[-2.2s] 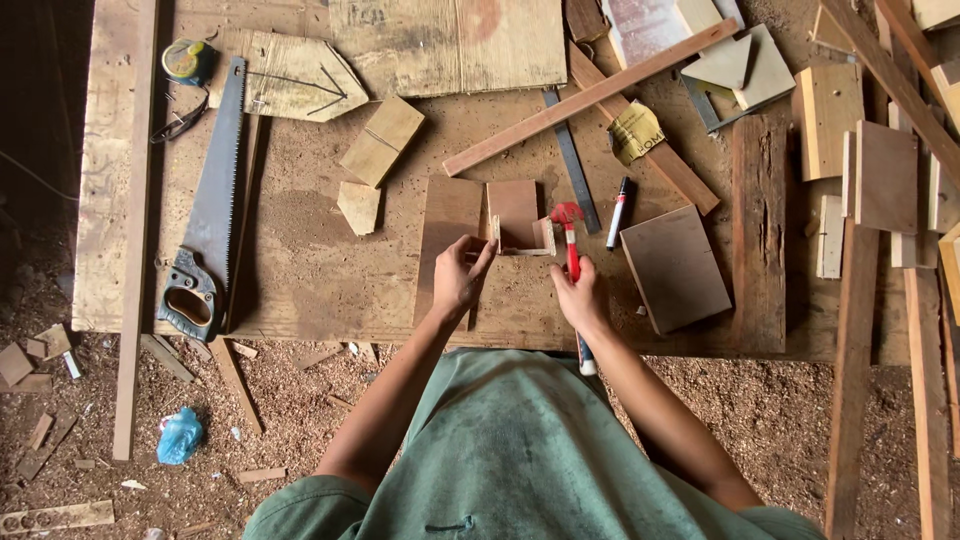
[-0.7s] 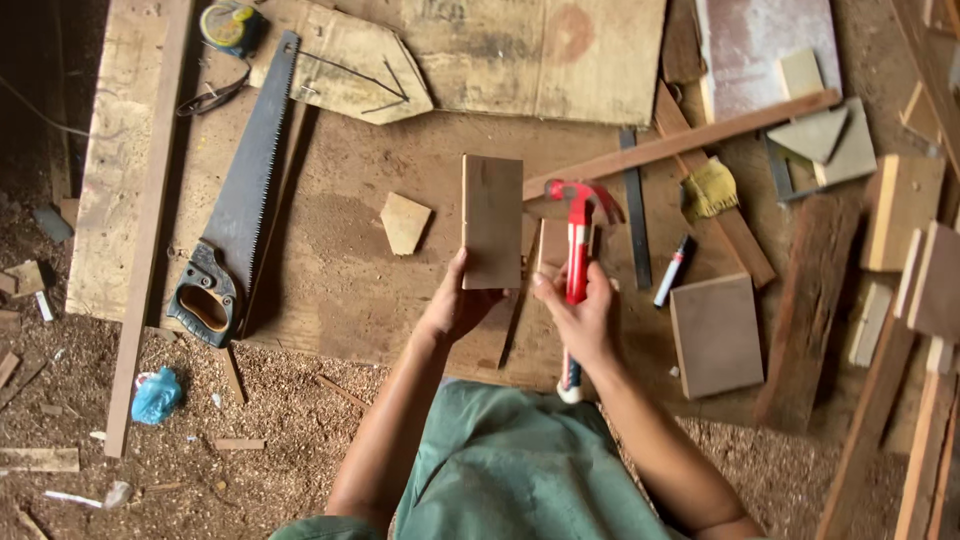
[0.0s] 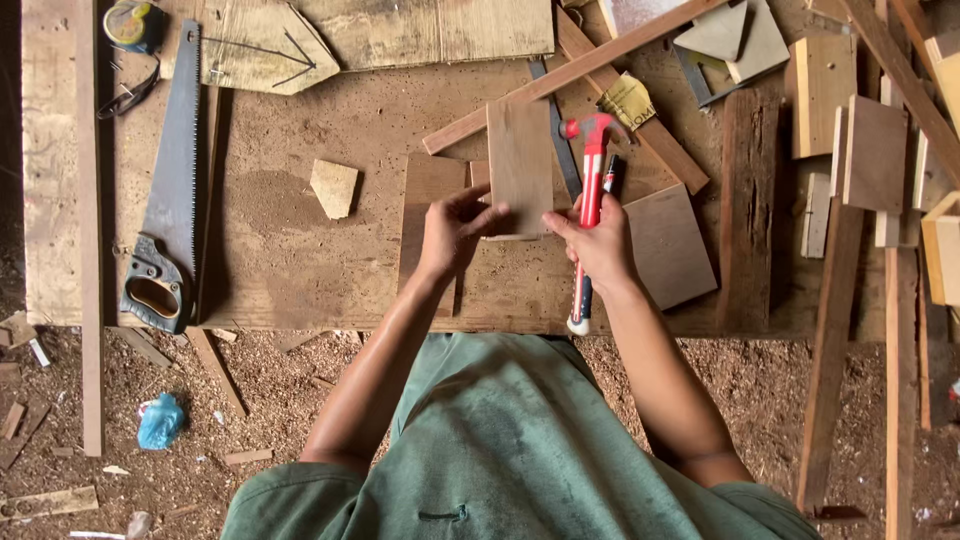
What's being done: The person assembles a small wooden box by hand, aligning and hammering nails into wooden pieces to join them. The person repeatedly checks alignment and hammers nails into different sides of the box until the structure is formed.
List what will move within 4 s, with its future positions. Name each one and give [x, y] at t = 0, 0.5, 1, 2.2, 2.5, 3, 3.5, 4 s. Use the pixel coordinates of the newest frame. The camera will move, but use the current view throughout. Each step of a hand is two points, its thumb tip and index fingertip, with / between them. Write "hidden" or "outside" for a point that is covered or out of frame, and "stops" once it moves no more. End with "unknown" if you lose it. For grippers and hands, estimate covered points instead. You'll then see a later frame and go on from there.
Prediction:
red claw hammer: [590, 210] [559, 225] [559, 223] [566, 226] stops
light rectangular plywood panel: [519, 168] [500, 188] [502, 186] [505, 176] [512, 177] [517, 183] stops
left hand: [503, 207]/[501, 189] [484, 235]/[468, 206] [487, 234]/[472, 201] [496, 235]/[477, 209] [500, 231]/[488, 214] [498, 236]/[483, 210] [492, 245]/[483, 213] [484, 236]/[481, 228]
right hand: [548, 218]/[578, 210] [520, 239]/[550, 230] [521, 234]/[548, 220] [528, 232]/[556, 231] [533, 230]/[561, 232] [528, 239]/[561, 238] stops

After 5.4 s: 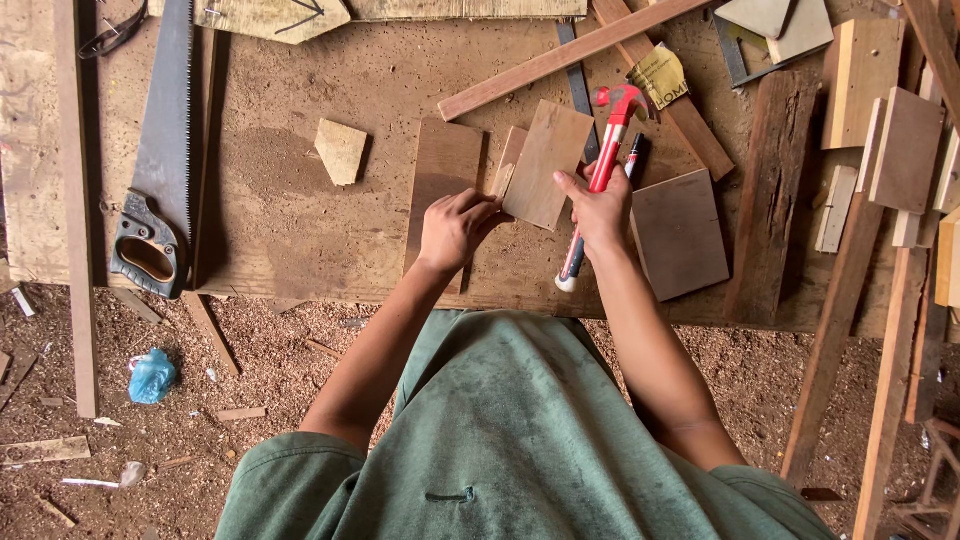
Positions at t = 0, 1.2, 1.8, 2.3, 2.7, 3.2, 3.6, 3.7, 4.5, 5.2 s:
red claw hammer: [602, 174] [609, 174] [593, 209] [528, 192] stops
light rectangular plywood panel: [546, 165] [560, 162] [520, 135] stops
small metal nail: hidden hidden hidden hidden [295, 203] [120, 204] [80, 134] [104, 136] [352, 202] [444, 161]
left hand: [504, 217]/[497, 206] [508, 222]/[499, 198] [508, 222]/[499, 222] [469, 216]/[464, 219] [303, 213]/[298, 207] [79, 214]/[70, 211] [72, 184]/[61, 176] [71, 188]/[63, 179] [350, 217]/[353, 205] [443, 179]/[436, 173]
right hand: [557, 173]/[591, 173] [579, 159]/[599, 173] [584, 215]/[604, 196] [550, 176]/[556, 169] [293, 210]/[297, 201] [127, 207]/[131, 199] [100, 155]/[104, 144] [101, 141]/[111, 128] [359, 215]/[359, 208] [518, 177]/[530, 185]

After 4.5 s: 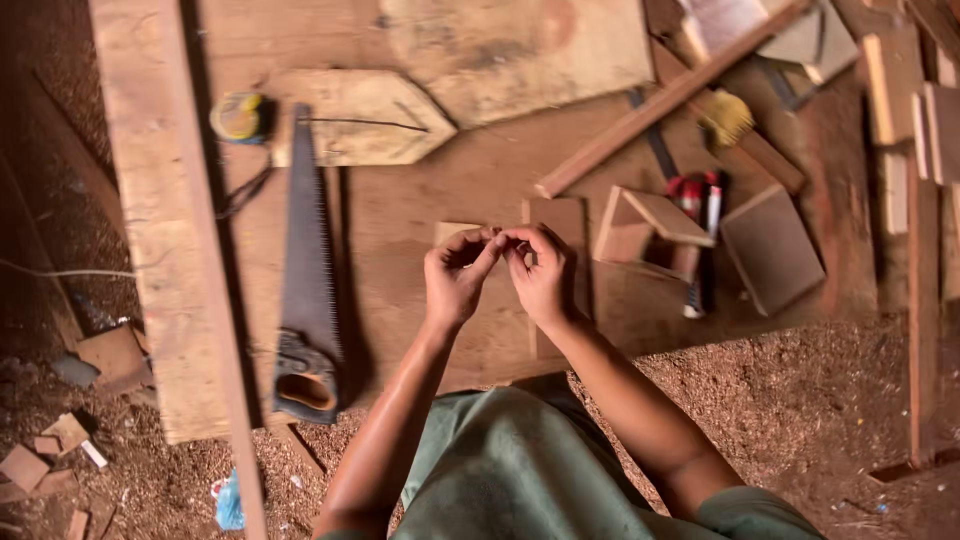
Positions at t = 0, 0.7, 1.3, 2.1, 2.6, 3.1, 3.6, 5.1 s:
light rectangular plywood panel: [667, 218] [667, 218] [628, 140] [664, 189] [639, 187] [633, 189] [628, 188] [647, 202]
small metal nail: [499, 231] [560, 199] [548, 216] hidden hidden hidden hidden hidden
left hand: [497, 243]/[497, 235] [561, 214]/[552, 211] [554, 226]/[544, 226] [555, 228]/[550, 227] [557, 225]/[553, 223] [557, 231]/[552, 230] [557, 229]/[553, 227] [569, 238]/[567, 233]
right hand: [506, 242]/[508, 235] [618, 213]/[626, 220] [599, 217]/[599, 222] [589, 247]/[595, 238] [588, 249]/[595, 240] [587, 251]/[598, 243] stops

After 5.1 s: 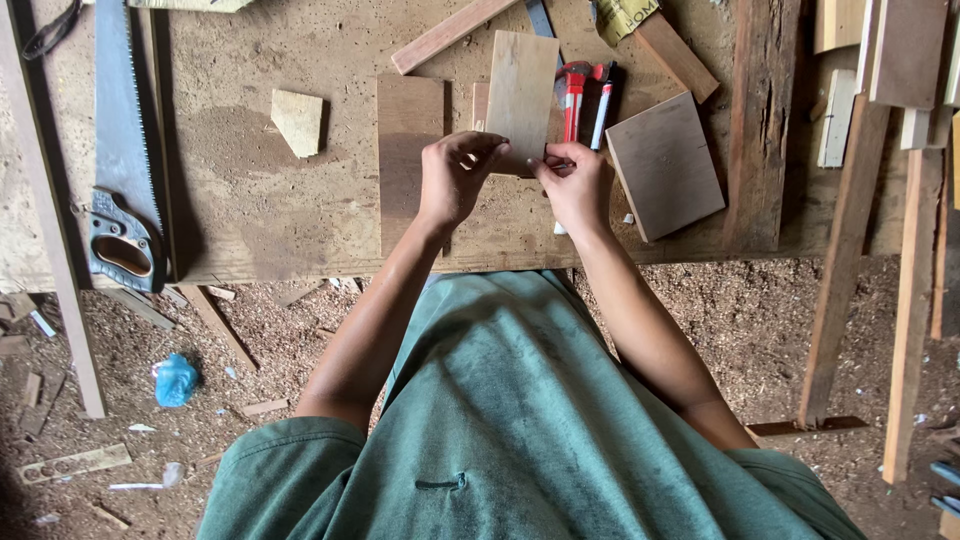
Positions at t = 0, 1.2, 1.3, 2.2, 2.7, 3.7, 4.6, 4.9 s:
red claw hammer: [570, 132] [570, 132] [570, 132] [575, 135] [639, 135] [576, 158] [564, 149] [563, 150]
left hand: [502, 147]/[501, 141] [516, 163]/[516, 156] [516, 163]/[516, 156] [518, 173]/[523, 161] [519, 174]/[524, 163] [519, 175]/[521, 161] stops
right hand: [534, 162]/[547, 154] [533, 159]/[547, 148] [534, 158]/[547, 147] [565, 147]/[582, 143] [621, 133]/[615, 153] [539, 153]/[563, 138] [536, 141]/[555, 162] [537, 145]/[552, 163]

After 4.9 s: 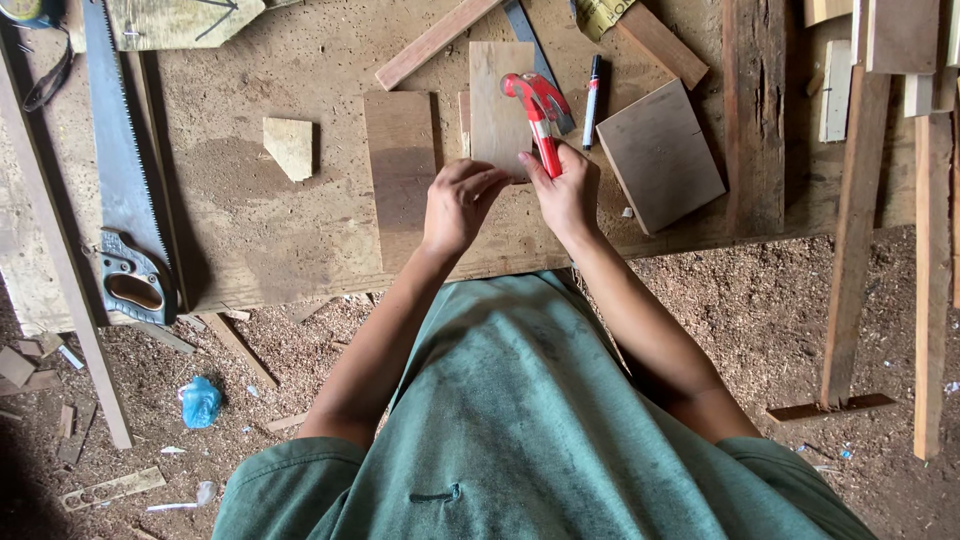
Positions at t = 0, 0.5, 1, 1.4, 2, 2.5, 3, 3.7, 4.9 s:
red claw hammer: [550, 158] [545, 156] [546, 158] [545, 158] [545, 157] [545, 157] [553, 161] [574, 227] [569, 226]
left hand: [505, 184]/[503, 172] [483, 147]/[483, 140] [501, 172]/[500, 164] [506, 173]/[502, 165] [507, 177]/[504, 167] [505, 179]/[502, 169] [504, 184]/[500, 171] [503, 186]/[502, 175] [504, 190]/[506, 179]
right hand: [524, 156]/[540, 171] [516, 151]/[536, 168] [517, 153]/[536, 170] [518, 153]/[537, 169] [519, 153]/[537, 166] [520, 153]/[537, 170] [522, 158]/[540, 161] [552, 218]/[576, 238] [551, 222]/[568, 236]

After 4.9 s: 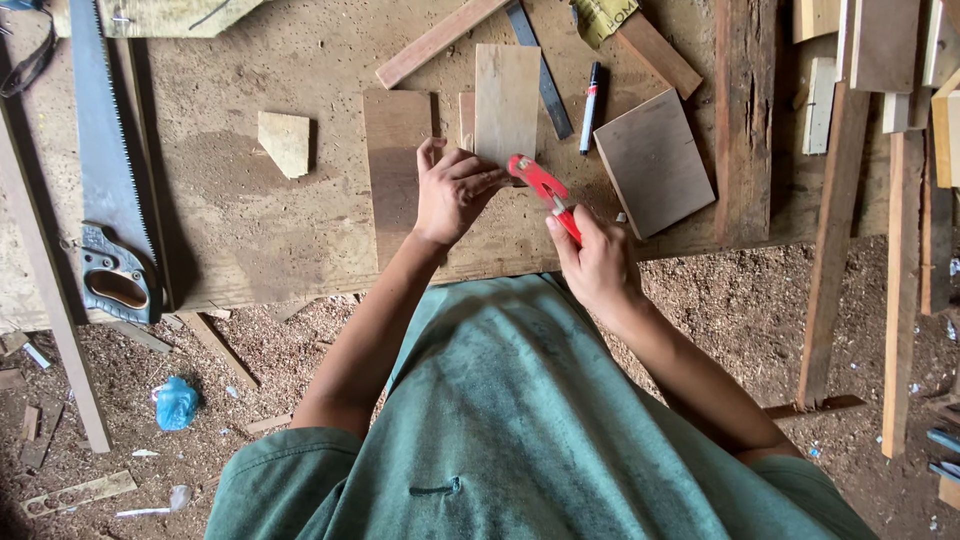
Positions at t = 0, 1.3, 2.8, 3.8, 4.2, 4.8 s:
red claw hammer: [570, 225] [571, 230] [550, 173] stops
left hand: [505, 189]/[507, 177] [506, 186]/[506, 177] [490, 176]/[471, 118] [492, 155]/[475, 126] [526, 204]/[470, 122] [540, 182]/[467, 134]
right hand: [553, 220]/[568, 235] [553, 224]/[562, 236] [522, 173]/[540, 172] [522, 173]/[544, 183] [523, 174]/[539, 180] [525, 175]/[541, 175]

